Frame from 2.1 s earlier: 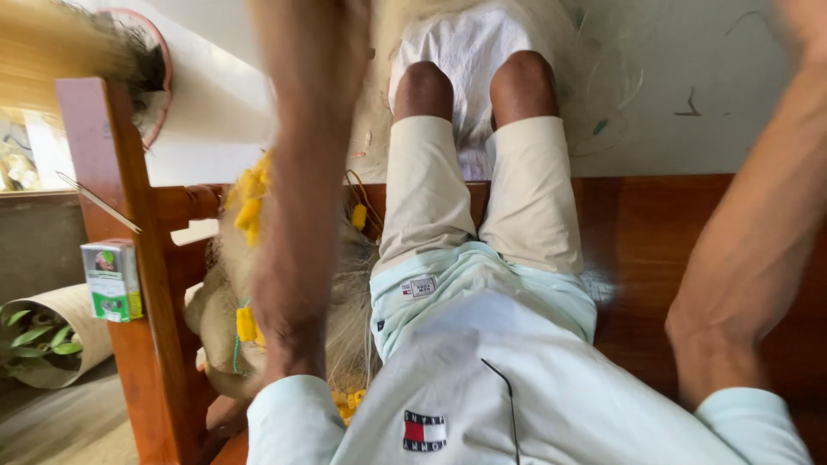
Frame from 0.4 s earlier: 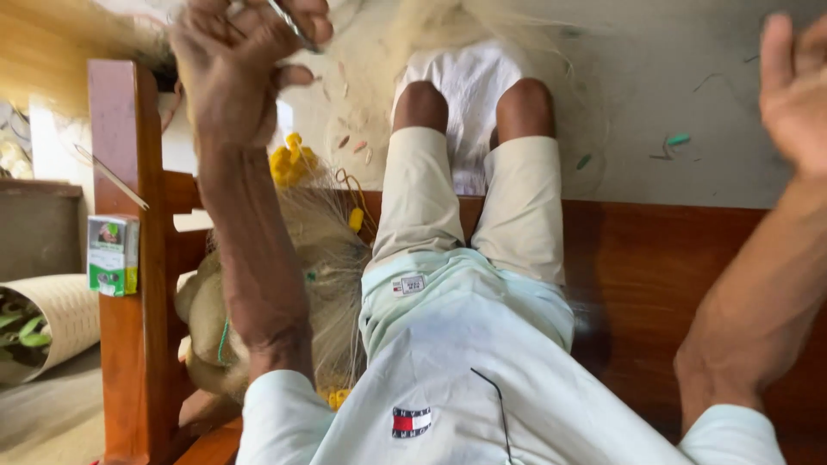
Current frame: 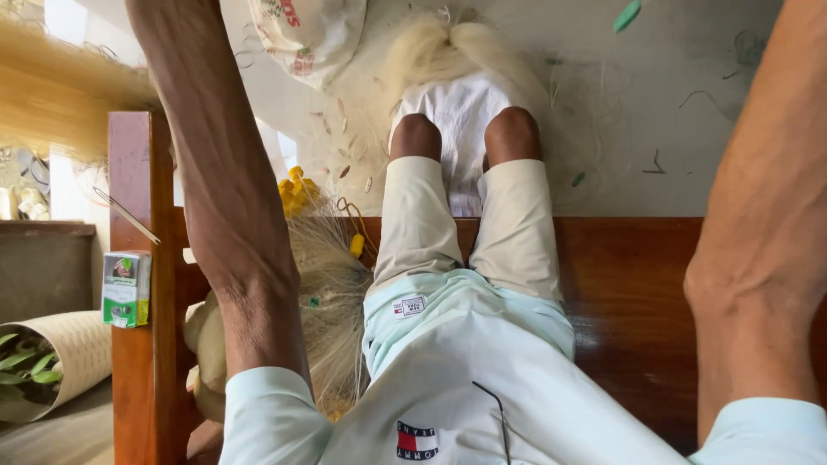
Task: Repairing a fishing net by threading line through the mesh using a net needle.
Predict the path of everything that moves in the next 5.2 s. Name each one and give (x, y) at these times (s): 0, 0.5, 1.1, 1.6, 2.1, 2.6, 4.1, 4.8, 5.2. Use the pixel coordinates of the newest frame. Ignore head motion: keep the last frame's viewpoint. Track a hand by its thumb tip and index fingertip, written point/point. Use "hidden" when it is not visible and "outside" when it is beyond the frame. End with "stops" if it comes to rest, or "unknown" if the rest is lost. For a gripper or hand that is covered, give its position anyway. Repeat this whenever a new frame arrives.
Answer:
small metal scissors: (279, 93) (275, 111) (272, 127) (423, 222) (390, 117) (382, 214) (399, 225) (386, 240) (371, 236)
pale fine-mesh fishing net: (450, 94) (457, 114) (463, 132) (470, 176) (475, 134) (469, 190) (484, 193) (470, 214) (466, 210)

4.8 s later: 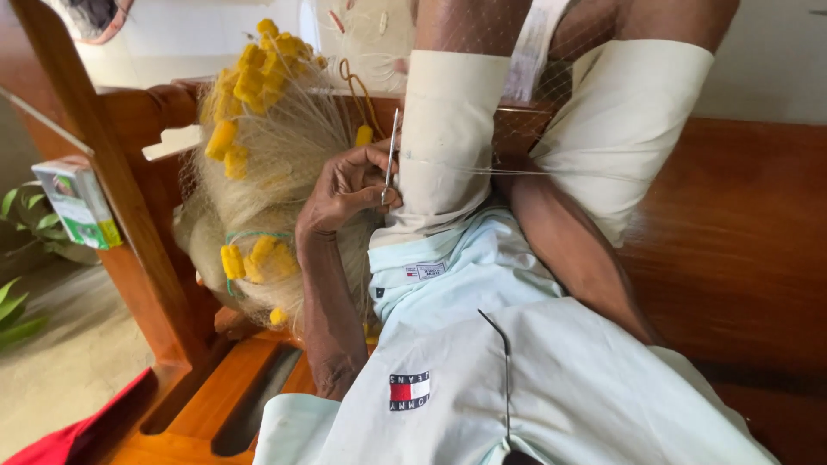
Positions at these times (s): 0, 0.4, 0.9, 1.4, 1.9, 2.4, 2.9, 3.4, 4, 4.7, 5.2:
small metal scissors: (390, 159) (368, 158) (412, 197) (392, 169) (436, 200) (465, 219) (474, 223) (455, 219) (459, 235) (446, 228) (445, 214)
pale fine-mesh fishing net: (517, 110) (512, 97) (527, 110) (520, 106) (523, 116) (516, 120) (515, 127) (506, 122) (502, 128) stops
left hand: (396, 196)/(397, 171) (394, 177)/(379, 162) (407, 222)/(407, 201) (408, 203)/(403, 177) (440, 230)/(440, 218) (462, 260)/(478, 221) (466, 263)/(480, 229) (450, 256)/(462, 224) (450, 271)/(470, 236) (436, 260)/(454, 218) (446, 254)/(449, 215)
right hand: (477, 137)/(470, 137) (491, 134)/(484, 144) (507, 116)/(510, 112) (486, 136)/(479, 124) (491, 143)/(487, 121) (499, 180)/(502, 143) (523, 181)/(516, 179) (499, 170)/(496, 168) (495, 170)/(489, 166) (502, 174)/(503, 169) (509, 168)/(508, 170)

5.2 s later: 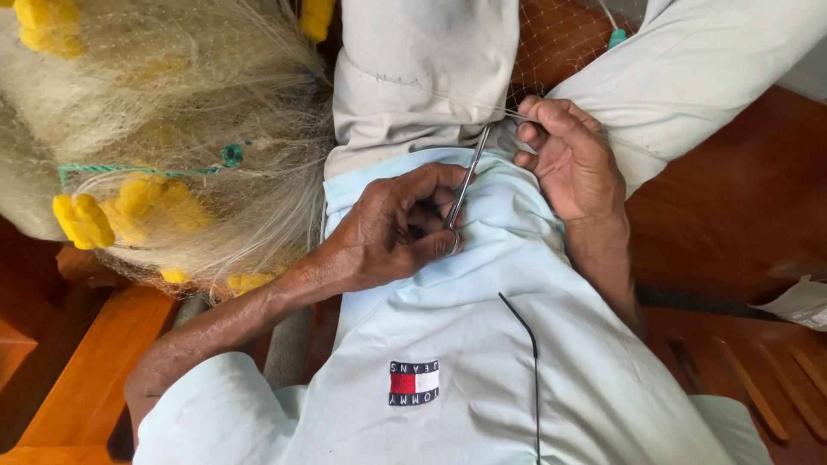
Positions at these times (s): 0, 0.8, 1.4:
small metal scissors: (467, 183) (470, 188) (481, 205)
pale fine-mesh fishing net: (549, 58) (549, 68) (551, 76)
left hand: (463, 243)/(471, 184) (470, 243)/(478, 187) (474, 261)/(492, 199)
right hand: (545, 116)/(542, 117) (556, 116)/(551, 122) (580, 106)/(575, 110)

